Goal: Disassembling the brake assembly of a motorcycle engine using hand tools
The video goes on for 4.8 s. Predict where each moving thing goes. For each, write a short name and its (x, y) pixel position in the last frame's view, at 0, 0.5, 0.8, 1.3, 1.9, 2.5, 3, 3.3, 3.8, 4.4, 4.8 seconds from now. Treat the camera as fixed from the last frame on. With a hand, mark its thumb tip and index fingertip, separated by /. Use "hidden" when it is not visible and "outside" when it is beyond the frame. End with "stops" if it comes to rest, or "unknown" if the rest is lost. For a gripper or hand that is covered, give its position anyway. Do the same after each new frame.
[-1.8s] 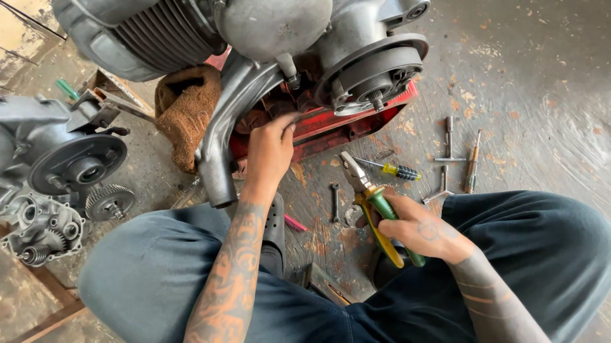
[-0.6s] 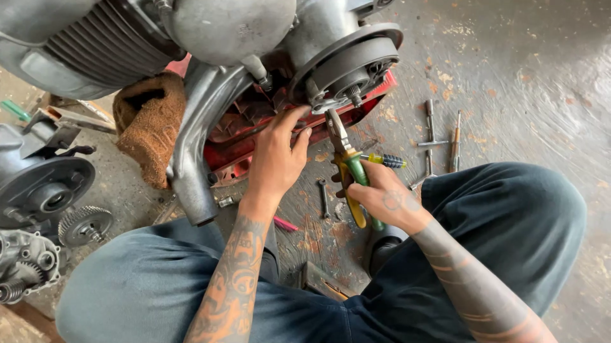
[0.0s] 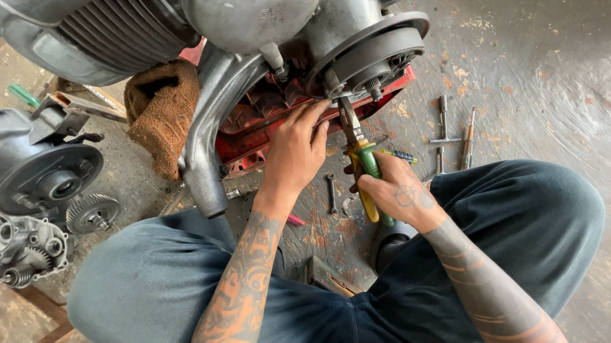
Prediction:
pliers with green and yellow handles: (361, 152) (365, 151) (367, 151) (370, 159) (369, 154) (362, 156) (361, 152) (361, 148) (363, 144) (358, 139) (355, 137)
left hand: (325, 124)/(330, 102) (324, 128)/(332, 104) (330, 131)/(337, 103) (327, 122)/(322, 101) (354, 143)/(357, 141) (342, 137)/(356, 143) (345, 141)/(356, 133) (344, 139)/(355, 130) (348, 138)/(358, 131) (345, 133)/(361, 142) (328, 130)/(343, 134)
right hand: (359, 185)/(367, 183) (364, 182)/(370, 184) (366, 180)/(367, 184) (371, 189)/(370, 185) (379, 193)/(376, 147) (372, 215)/(358, 174) (371, 198)/(360, 157) (371, 190)/(362, 153) (375, 186)/(367, 151) (370, 176)/(367, 153) (360, 173)/(365, 154)

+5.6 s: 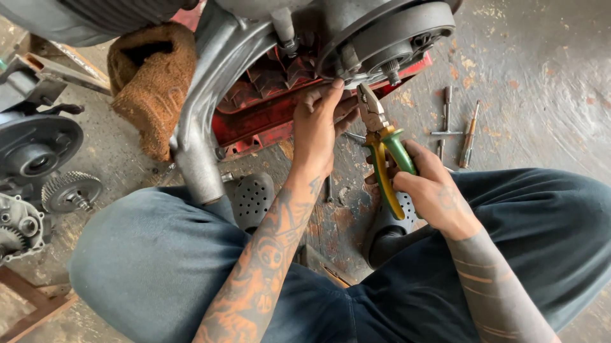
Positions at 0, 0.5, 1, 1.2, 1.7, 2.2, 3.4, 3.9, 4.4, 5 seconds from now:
left hand: (340, 82)/(338, 89) (348, 81)/(331, 88) (333, 84)/(326, 87) (333, 82)/(326, 87) (339, 81)/(330, 86) (339, 82)/(332, 89) (346, 87)/(332, 86) (338, 88)/(332, 87) (337, 98)/(338, 91) (322, 81)/(353, 82)
right hand: (391, 188)/(382, 170) (398, 191)/(389, 173) (400, 191)/(388, 174) (397, 187)/(387, 168) (391, 178)/(375, 159) (393, 176)/(386, 154) (387, 173)/(392, 150) (388, 175)/(393, 150) (381, 175)/(393, 145) (383, 177)/(392, 149)

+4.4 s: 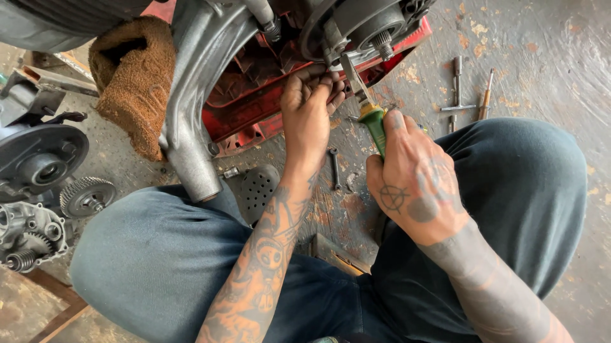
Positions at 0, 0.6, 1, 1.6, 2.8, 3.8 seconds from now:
pliers with green and yellow handles: (371, 114) (344, 124) (336, 118) (333, 159) hidden (382, 187)
left hand: (329, 82)/(329, 74) (313, 65)/(346, 63) (318, 66)/(338, 54) (321, 76)/(336, 78) (283, 98)/(287, 86) (303, 129)/(303, 109)
right hand: (378, 159)/(388, 126) (381, 160)/(387, 130) (382, 162)/(389, 136) (384, 184)/(392, 159) (416, 210)/(418, 189) (386, 175)/(381, 169)

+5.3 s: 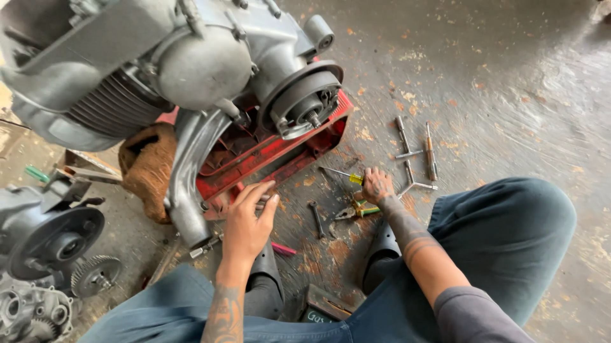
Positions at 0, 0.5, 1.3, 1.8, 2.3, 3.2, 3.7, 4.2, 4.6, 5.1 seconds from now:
screwdriver with yellow and black handle: (355, 178) (373, 172) (320, 168) (307, 155) (305, 155) (309, 155) (310, 156) (309, 148) stops
left hand: (277, 197)/(275, 183) (273, 156)/(262, 140) (272, 147)/(264, 137) (278, 149)/(271, 137) (280, 149)/(273, 139) (285, 150)/(270, 139) (281, 145)/(263, 126) (282, 114)/(287, 92) stops
right hand: (366, 188)/(368, 176) (379, 179)/(382, 174) (325, 171)/(329, 180) (309, 162)/(312, 167) (303, 159)/(307, 166) (303, 161)/(306, 168) (301, 160)/(304, 167) (299, 157)/(301, 162) (298, 158)/(301, 161) (296, 157)/(300, 156)

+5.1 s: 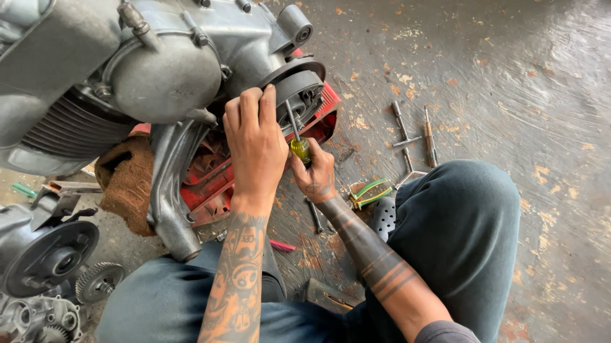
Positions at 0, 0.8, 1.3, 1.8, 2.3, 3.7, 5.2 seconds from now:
screwdriver with yellow and black handle: (299, 146) (306, 149) (325, 136) (322, 124) (319, 129) (316, 129) (340, 135)
left hand: (269, 108)/(273, 86) (274, 111)/(279, 87) (275, 112)/(278, 88) (274, 111)/(277, 80) (270, 102)/(279, 76) (271, 107)/(282, 79) (267, 147)/(248, 129)
right hand: (291, 151)/(295, 150) (295, 159)/(304, 161) (316, 148)/(326, 146) (313, 137)/(319, 134) (312, 140)/(316, 140) (309, 135)/(316, 138) (329, 151)/(338, 145)

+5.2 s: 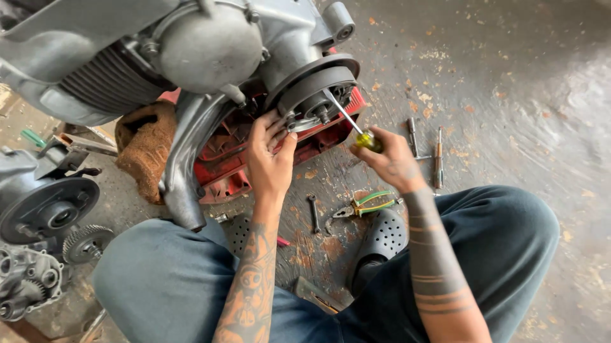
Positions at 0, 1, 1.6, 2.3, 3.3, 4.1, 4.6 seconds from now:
screwdriver with yellow and black handle: (364, 138) (357, 150) (345, 136) (341, 128) (339, 134) (340, 141) (341, 142)
left hand: (295, 135)/(280, 115) (308, 117)/(290, 117) (309, 119)/(293, 120) (312, 114)/(295, 115) (311, 124)/(292, 125) stops
right hand: (351, 151)/(360, 148) (353, 162)/(350, 164) (338, 148)/(339, 149) (335, 138)/(335, 134) (331, 141)/(336, 136) (334, 152)/(335, 149) (333, 152)/(335, 149)

